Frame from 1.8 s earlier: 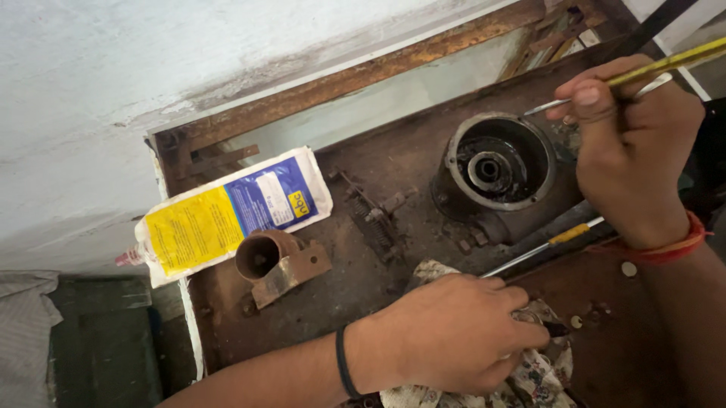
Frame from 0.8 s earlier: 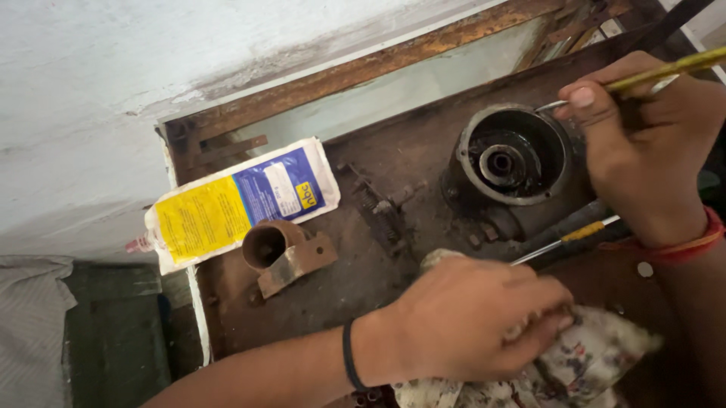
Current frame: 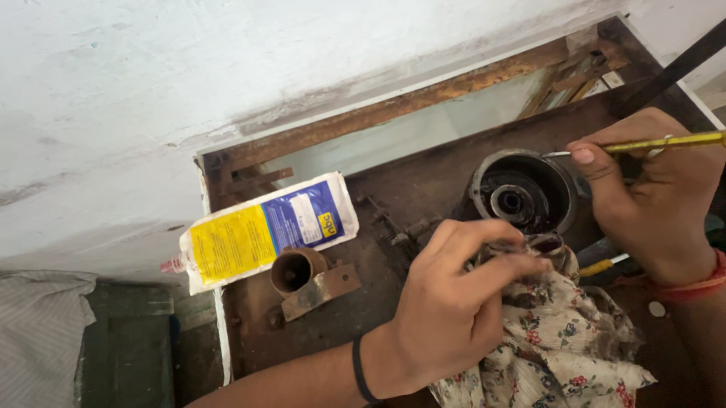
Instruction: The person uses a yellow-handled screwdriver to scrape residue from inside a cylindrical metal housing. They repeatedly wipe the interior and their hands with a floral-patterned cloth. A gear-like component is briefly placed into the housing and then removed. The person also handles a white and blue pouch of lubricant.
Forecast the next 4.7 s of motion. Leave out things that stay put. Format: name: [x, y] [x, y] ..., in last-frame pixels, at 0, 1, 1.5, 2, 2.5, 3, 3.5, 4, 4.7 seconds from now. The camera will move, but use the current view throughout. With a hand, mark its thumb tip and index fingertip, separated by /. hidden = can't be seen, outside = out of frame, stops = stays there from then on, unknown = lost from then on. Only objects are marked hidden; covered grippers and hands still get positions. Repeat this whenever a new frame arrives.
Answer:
yellow-handled screwdriver: [658, 143] [691, 161] [695, 155] [688, 150] [687, 149] [688, 148] [676, 147] [674, 141] [671, 140]
floral-patterned cloth: [544, 340] [538, 362] [536, 361] [536, 362] [535, 361] [535, 363] [529, 364] stops
left hand: [488, 282]/[529, 270] [534, 287]/[499, 295] [532, 287]/[497, 295] [530, 285]/[499, 293] [528, 287]/[495, 297] [530, 288]/[498, 296] [526, 288]/[494, 296] stops
right hand: [577, 147]/[585, 151] [595, 151]/[599, 154] [596, 146]/[604, 160] [590, 152]/[593, 159] [593, 147]/[596, 158] [590, 140]/[592, 155] [588, 144]/[592, 162] [582, 142]/[587, 156] [576, 142]/[581, 153]

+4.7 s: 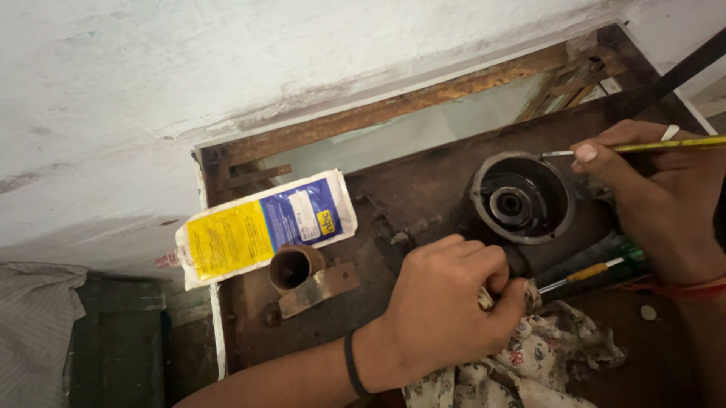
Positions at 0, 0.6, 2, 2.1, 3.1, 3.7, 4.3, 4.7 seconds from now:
yellow-handled screwdriver: [667, 144] [665, 146] [666, 147] [666, 144] [651, 145] [643, 144] [646, 146] [637, 150]
floral-patterned cloth: [522, 363] [520, 362] [523, 360] [522, 360] [489, 338] stops
left hand: [520, 288]/[488, 298] [521, 288]/[489, 296] [524, 287]/[490, 294] [523, 288]/[490, 295] [488, 237]/[466, 175] [425, 182]/[418, 152] [402, 178]/[416, 163] [406, 178]/[417, 167]
right hand: [574, 144]/[578, 154] [578, 145]/[580, 154] [574, 146]/[578, 160] [576, 146]/[578, 159] [568, 156]/[576, 163] [569, 145]/[572, 151] [566, 149]/[569, 154] [557, 158]/[564, 163]

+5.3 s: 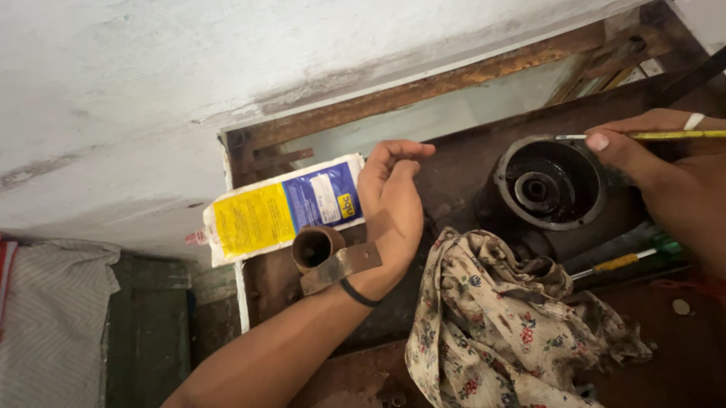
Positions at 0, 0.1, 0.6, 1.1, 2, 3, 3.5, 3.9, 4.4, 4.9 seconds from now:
yellow-handled screwdriver: [683, 135] [690, 130] [691, 131] [677, 116] [655, 123] [605, 140] [657, 124] [665, 124] [696, 121] [709, 123]
left hand: [409, 167]/[421, 152] [408, 166]/[420, 151] [395, 163]/[402, 155] [401, 165]/[405, 160] [403, 165]/[410, 162] [404, 166]/[411, 162] [403, 166]/[408, 162] [403, 167]/[410, 162] [383, 153]/[382, 144] [391, 155]/[391, 148]
right hand: [591, 140]/[595, 140] [610, 134]/[609, 138] [608, 136]/[613, 141] [602, 127]/[613, 131] [607, 130]/[614, 138] [617, 131]/[620, 145] [615, 134]/[622, 136] [607, 129]/[618, 132] [612, 127]/[623, 136] [617, 132]/[620, 143]

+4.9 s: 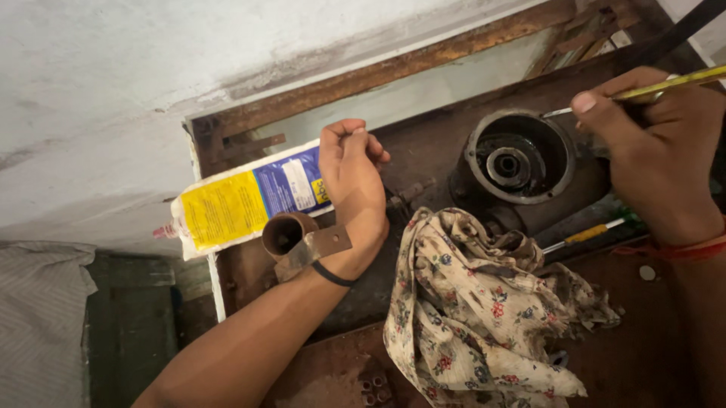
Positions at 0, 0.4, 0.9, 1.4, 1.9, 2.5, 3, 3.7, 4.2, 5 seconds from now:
yellow-handled screwdriver: [667, 84] [657, 87] [660, 82] [676, 73] [674, 65] [671, 66] [664, 62] [657, 58] [654, 55] [671, 128]
right hand: [581, 98]/[584, 110] [577, 99]/[583, 111] [581, 109]/[587, 116] [598, 89]/[602, 118] [602, 89]/[608, 109] [597, 91]/[593, 106] [594, 94]/[590, 109] [590, 97]/[599, 117] [591, 102]/[599, 117] [574, 116]/[583, 112]

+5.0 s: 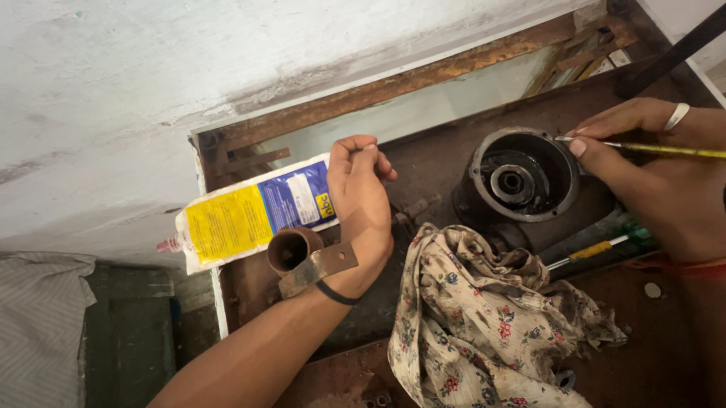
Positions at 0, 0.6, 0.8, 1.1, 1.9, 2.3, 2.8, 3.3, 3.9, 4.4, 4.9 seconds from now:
yellow-handled screwdriver: [674, 151] [678, 150] [680, 153] [680, 154] [673, 157] [670, 160] [674, 156] [674, 154] [660, 164] [667, 151] [667, 153]
right hand: [577, 137]/[586, 134] [582, 136]/[587, 140] [579, 133]/[587, 144] [578, 132]/[586, 143] [567, 129]/[580, 139] [583, 138]/[580, 130] [583, 130]/[584, 133] [582, 122]/[583, 130] [568, 140]/[572, 134] [577, 134]/[577, 138] [573, 134]/[576, 139]

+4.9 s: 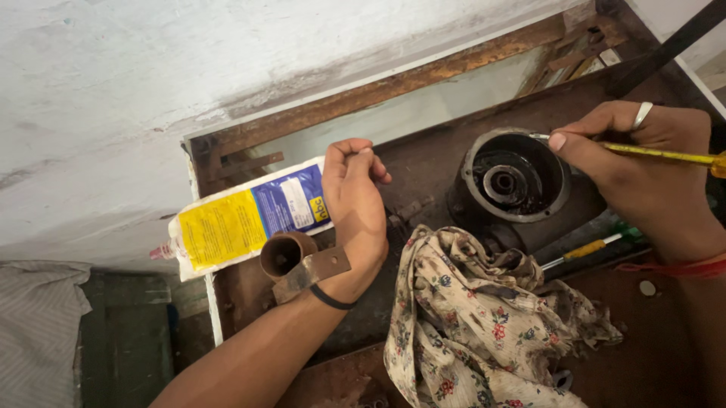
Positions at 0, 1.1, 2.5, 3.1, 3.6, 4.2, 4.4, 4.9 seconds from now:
yellow-handled screwdriver: [651, 152] [644, 153] [616, 181] [609, 182] [610, 182] [615, 179] [607, 177] [621, 175]
right hand: [561, 135]/[563, 139] [554, 132]/[558, 134] [540, 142]/[554, 144] [535, 138]/[552, 142] [534, 137]/[551, 143] [535, 133]/[552, 139] [527, 144]/[542, 147] [538, 130]/[552, 143]

